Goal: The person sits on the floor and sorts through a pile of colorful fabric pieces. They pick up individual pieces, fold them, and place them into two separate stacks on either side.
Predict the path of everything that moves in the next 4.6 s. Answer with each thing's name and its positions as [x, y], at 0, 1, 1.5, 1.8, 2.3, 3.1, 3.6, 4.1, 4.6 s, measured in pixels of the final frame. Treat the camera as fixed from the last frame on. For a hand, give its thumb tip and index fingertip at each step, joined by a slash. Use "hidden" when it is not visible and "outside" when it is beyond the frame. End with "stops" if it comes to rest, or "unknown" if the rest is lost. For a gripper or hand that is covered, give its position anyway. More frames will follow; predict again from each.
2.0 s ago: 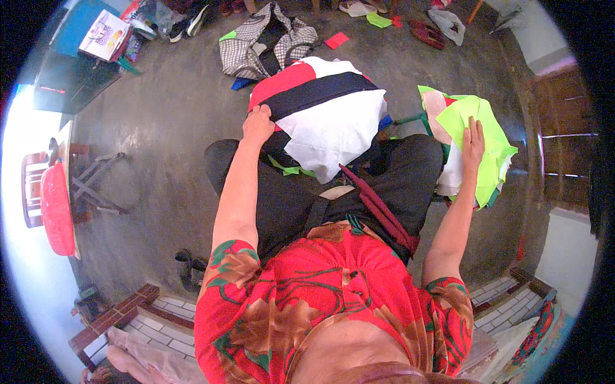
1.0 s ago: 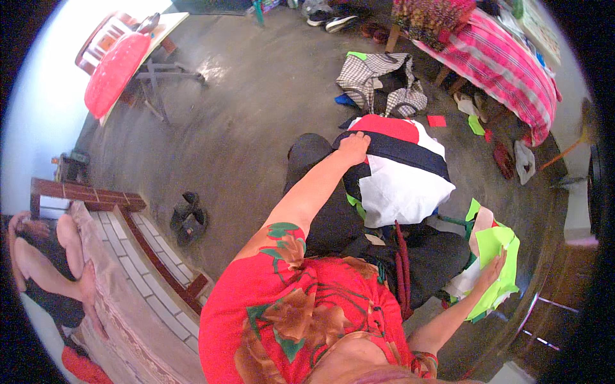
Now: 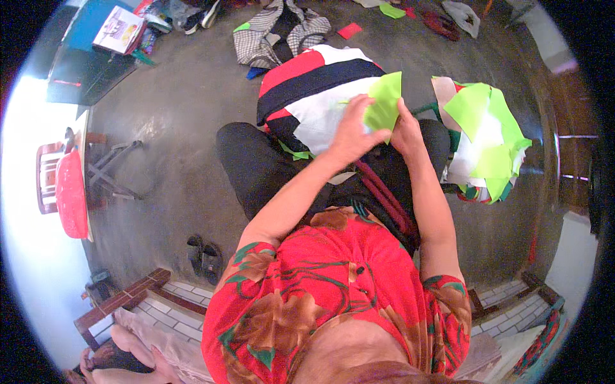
neon green fabric piece: [382, 104] [286, 51] [286, 79] [281, 80] stops
neon green fabric piece: [468, 110] [468, 110] [468, 110] [468, 110] [471, 107] [472, 101] [328, 6] [316, 65] [317, 64]
left hand: [382, 133]/[368, 102] [272, 58]/[262, 41] [273, 89]/[263, 72] [312, 112]/[304, 89] [314, 112]/[302, 88] [325, 115]/[307, 89] [328, 115]/[312, 89] [328, 115]/[312, 88] unknown
right hand: [400, 99]/[382, 94] [408, 96]/[386, 93] [400, 101]/[385, 102] [395, 100]/[380, 98] [488, 107]/[498, 94] [497, 73]/[492, 72] [339, 24]/[340, 19] [330, 92]/[328, 75] [416, 125]/[419, 113]

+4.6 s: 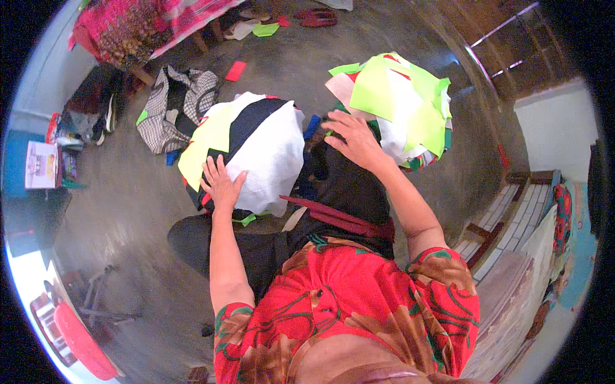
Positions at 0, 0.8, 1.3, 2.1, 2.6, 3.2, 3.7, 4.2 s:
neon green fabric piece: [373, 89] [373, 89] [369, 87] [367, 81] [233, 79] [254, 104] [246, 105] [246, 105]
right hand: [330, 141]/[327, 127] [380, 121]/[381, 98] [373, 114]/[372, 97] [372, 96]/[377, 93] [251, 56]/[246, 59] [267, 98]/[270, 87] [326, 125]/[323, 113] [409, 85]/[420, 77]

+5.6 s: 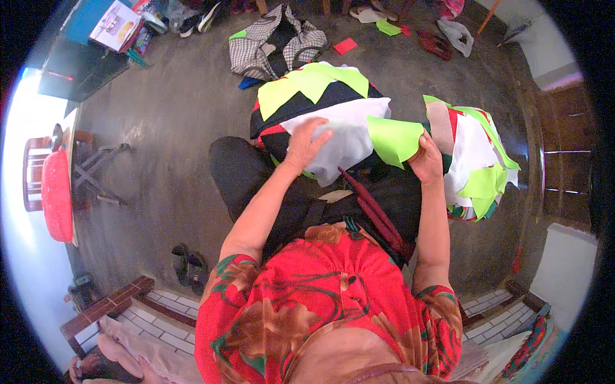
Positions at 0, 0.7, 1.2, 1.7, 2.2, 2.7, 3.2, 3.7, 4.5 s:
neon green fabric piece: [394, 139] [320, 115] [276, 120] [272, 119] [279, 105] [277, 109] stops
neon green fabric piece: [483, 184] [483, 184] [483, 184] [483, 184] [483, 184] [481, 181] [483, 179] [503, 173] [323, 135]
left hand: [331, 136]/[324, 120] [325, 120]/[324, 105] [273, 126]/[267, 114] [273, 133]/[257, 119] [291, 129]/[285, 108] [286, 128]/[282, 108] [287, 129]/[283, 108] [291, 129]/[286, 109] [290, 132]/[309, 130]
right hand: [422, 138]/[411, 124] [395, 147]/[384, 140] [394, 148]/[381, 140] [383, 148]/[370, 141] [402, 159]/[393, 147] [475, 200]/[489, 183] [471, 197]/[474, 181] [507, 187]/[504, 179] [363, 119]/[343, 114]

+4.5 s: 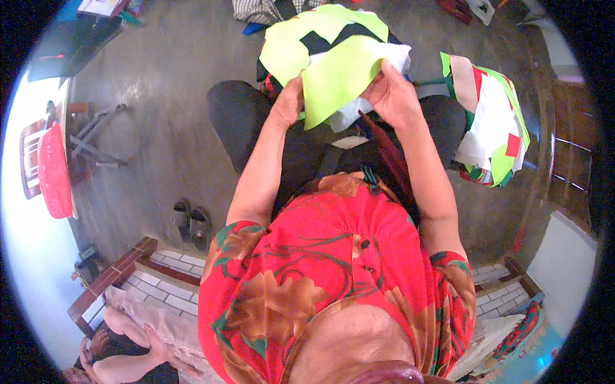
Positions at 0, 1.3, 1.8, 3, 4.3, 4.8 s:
neon green fabric piece: [340, 77] [355, 89] [352, 89] [362, 89] stops
neon green fabric piece with red scrap: [504, 158] [504, 158] [504, 158] [512, 169] [454, 112] [369, 107]
left hand: [303, 71]/[324, 71] [315, 99]/[314, 79] [308, 89]/[308, 70] [311, 91]/[315, 81] [325, 87]/[324, 76] [363, 89]/[362, 82]
right hand: [387, 61]/[365, 54] [391, 84]/[392, 83] [394, 88]/[414, 84] [504, 132]/[519, 132] [477, 110]/[466, 92] [392, 101]/[375, 91]

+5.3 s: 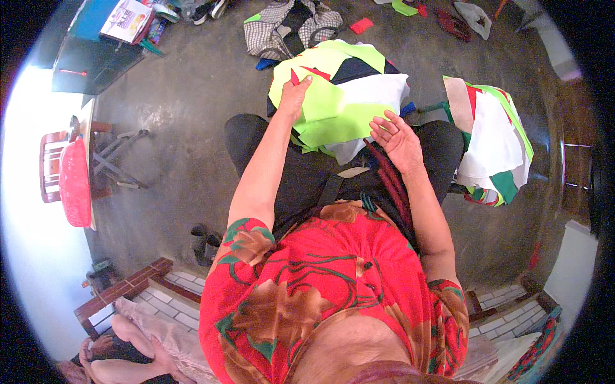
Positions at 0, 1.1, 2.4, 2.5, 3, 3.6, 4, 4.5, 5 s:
white fabric piece: [492, 139] [492, 139] [521, 153] [517, 147] [443, 18] [361, 76] [368, 79] stops
left hand: [311, 76]/[313, 75] [323, 123]/[324, 99] [324, 123]/[323, 99] [325, 124]/[324, 100] [328, 124]/[325, 100] [333, 125]/[329, 101] [329, 125]/[326, 101] [326, 125]/[323, 102] [321, 123]/[321, 100]
right hand: [401, 120]/[386, 112] [417, 128]/[403, 113] [533, 165]/[532, 154] [537, 160]/[535, 145] [484, 33]/[469, 18] [387, 101]/[388, 93] [386, 104]/[402, 90] [357, 120]/[360, 95] [413, 116]/[423, 95]

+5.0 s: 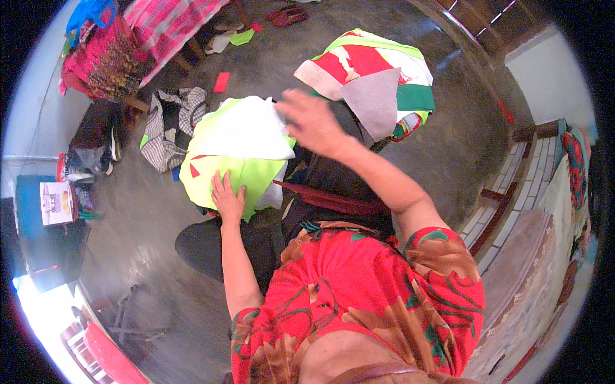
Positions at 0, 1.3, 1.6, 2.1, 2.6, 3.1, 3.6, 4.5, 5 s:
gray triangular fabric piece: [376, 99] [379, 95] [381, 92] [382, 89] [295, 135] [256, 170] [186, 137] [201, 151] [199, 156]
right hand: [292, 128]/[284, 106] [365, 113]/[367, 88] [366, 110]/[368, 87] [385, 94]/[379, 88] [311, 112]/[294, 116] [279, 141]/[267, 144] [291, 131]/[283, 135] [280, 137]/[272, 140] [352, 114]/[348, 96]

